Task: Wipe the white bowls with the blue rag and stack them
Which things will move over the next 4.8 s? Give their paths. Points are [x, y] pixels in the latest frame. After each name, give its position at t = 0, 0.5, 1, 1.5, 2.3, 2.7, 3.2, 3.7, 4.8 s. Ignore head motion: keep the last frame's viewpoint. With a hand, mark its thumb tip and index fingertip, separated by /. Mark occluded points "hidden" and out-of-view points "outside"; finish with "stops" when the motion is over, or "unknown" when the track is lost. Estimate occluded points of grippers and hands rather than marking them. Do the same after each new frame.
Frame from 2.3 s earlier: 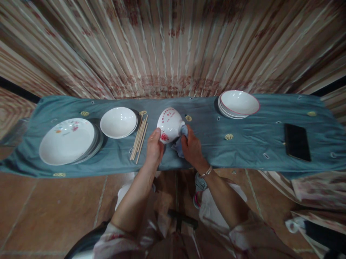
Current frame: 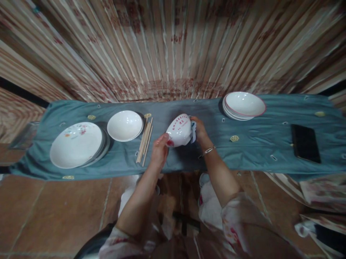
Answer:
white bowl with red flower pattern: [180, 129] [173, 128] [168, 125] [179, 128] [182, 133] [185, 134] [184, 133] [185, 135] [179, 130]
blue rag: [193, 132] [188, 136] [177, 153] [189, 151] [198, 148] [200, 150] [203, 149] [197, 130] [178, 146]
left hand: [170, 133]/[172, 135] [160, 126]/[166, 125] [158, 127]/[161, 128] [172, 130]/[172, 141] [186, 145]/[189, 144] [181, 141]/[177, 128] [169, 133]/[171, 133] [177, 139]/[173, 135] [171, 135]/[169, 132]
right hand: [190, 116]/[189, 122] [190, 123]/[189, 128] [176, 136]/[175, 142] [185, 135]/[183, 137] [193, 130]/[190, 134] [198, 131]/[198, 136] [199, 128]/[196, 131] [201, 127]/[200, 116] [177, 151]/[171, 145]

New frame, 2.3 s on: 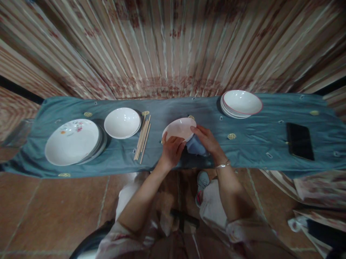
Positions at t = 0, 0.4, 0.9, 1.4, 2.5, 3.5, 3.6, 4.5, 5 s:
white bowl with red flower pattern: [180, 130] [183, 132] [182, 131] [183, 132] [177, 127] [186, 135] [188, 136] [185, 131] [187, 125]
blue rag: [195, 146] [197, 148] [201, 147] [195, 127] [176, 144] [194, 124] [195, 124] [185, 142] [205, 140]
left hand: [184, 142]/[187, 142] [179, 138]/[175, 126] [167, 131]/[169, 131] [174, 137]/[171, 133] [169, 132]/[166, 130] [176, 137]/[175, 135] [179, 138]/[177, 135] [175, 135]/[175, 132] [175, 129]/[175, 127]
right hand: [190, 128]/[188, 132] [195, 129]/[196, 134] [197, 126]/[194, 128] [199, 125]/[198, 114] [174, 149]/[169, 142] [200, 132]/[191, 125] [199, 130]/[191, 122] [182, 145]/[179, 146] [203, 128]/[202, 132]

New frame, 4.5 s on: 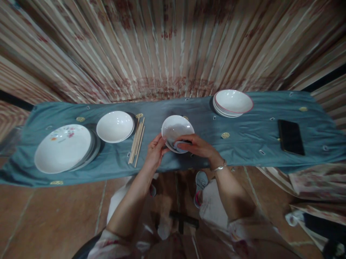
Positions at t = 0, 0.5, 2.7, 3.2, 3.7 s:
white bowl with red flower pattern: [177, 132] [179, 127] [233, 98] stops
blue rag: [179, 144] [199, 141] [248, 115] [244, 123] [168, 138]
left hand: [168, 137]/[169, 134] [168, 131]/[168, 129] [226, 99]/[221, 96] [217, 106]/[208, 101] [157, 128]/[147, 119]
right hand: [176, 146]/[173, 147] [196, 129]/[195, 132] [246, 105]/[244, 101] [245, 106]/[248, 103] [163, 126]/[163, 131]

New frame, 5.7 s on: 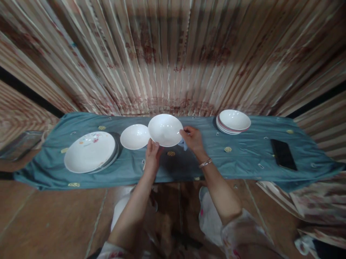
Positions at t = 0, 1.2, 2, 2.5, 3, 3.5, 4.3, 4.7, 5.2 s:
blue rag: [183, 144] [203, 141] [195, 140] [188, 140] [187, 141] [195, 138] [187, 144] [190, 151] [194, 151]
white bowl: [165, 130] [192, 141] [195, 144] [193, 145] [194, 144] [198, 148] [195, 145] [194, 143] [192, 142]
left hand: [158, 142]/[154, 134] [188, 150]/[186, 148] [191, 153]/[185, 145] [190, 152]/[185, 145] [192, 152]/[187, 146] [194, 155]/[189, 147] [192, 152]/[188, 148] [185, 146]/[186, 149] [187, 148]/[182, 144]
right hand: [180, 130]/[179, 134] [209, 133]/[205, 136] [197, 140]/[197, 136] [188, 142]/[185, 135] [187, 142]/[185, 137] [196, 134]/[196, 132] [187, 145]/[184, 142] [191, 152]/[186, 150] [197, 157]/[193, 157]

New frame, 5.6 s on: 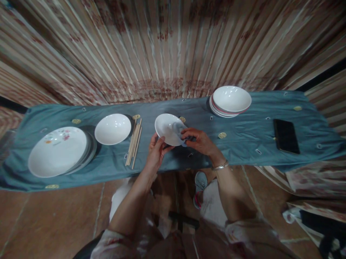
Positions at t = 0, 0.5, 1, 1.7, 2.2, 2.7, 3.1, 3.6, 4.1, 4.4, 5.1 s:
blue rag: [181, 135] [181, 125] [177, 130] [172, 132] [175, 124] [181, 125] [181, 135] [182, 146] [175, 134] [176, 131] [180, 141]
white bowl: [170, 129] [175, 132] [176, 134] [178, 134] stops
left hand: [166, 137]/[162, 133] [170, 140]/[165, 135] [172, 141]/[166, 134] [173, 140]/[167, 130] stops
right hand: [186, 143]/[180, 141] [188, 134]/[182, 132] [185, 138]/[179, 139] [172, 141]/[166, 133] [174, 130]/[171, 124] [182, 132]/[178, 128] [186, 141]/[180, 142] [182, 148]/[174, 146] [175, 141]/[169, 134] [179, 138]/[172, 132] [180, 148]/[174, 145]

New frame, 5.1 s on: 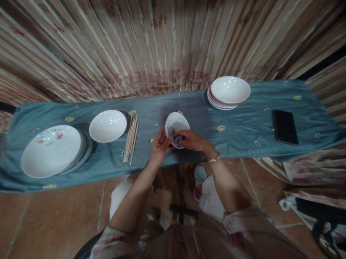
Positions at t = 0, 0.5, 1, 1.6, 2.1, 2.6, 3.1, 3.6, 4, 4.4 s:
blue rag: [178, 136] [172, 129] [173, 118] [181, 122] [187, 133] [185, 143] [176, 142] [173, 130] [174, 123] [178, 116]
left hand: [173, 136]/[166, 125] [173, 136]/[166, 125] [174, 138]/[167, 125] [174, 137]/[167, 125] [174, 137]/[168, 125] [173, 136]/[168, 125] [170, 136]/[168, 125] [170, 135]/[167, 125] [179, 144]/[168, 124] [181, 146]/[169, 125]
right hand: [178, 143]/[171, 140] [173, 134]/[166, 125] [175, 125]/[169, 112] [184, 126]/[182, 119] [190, 135]/[185, 130] [189, 146]/[181, 141] [173, 145]/[169, 137] [168, 131]/[168, 124] [169, 124]/[169, 118] [176, 119]/[176, 111]

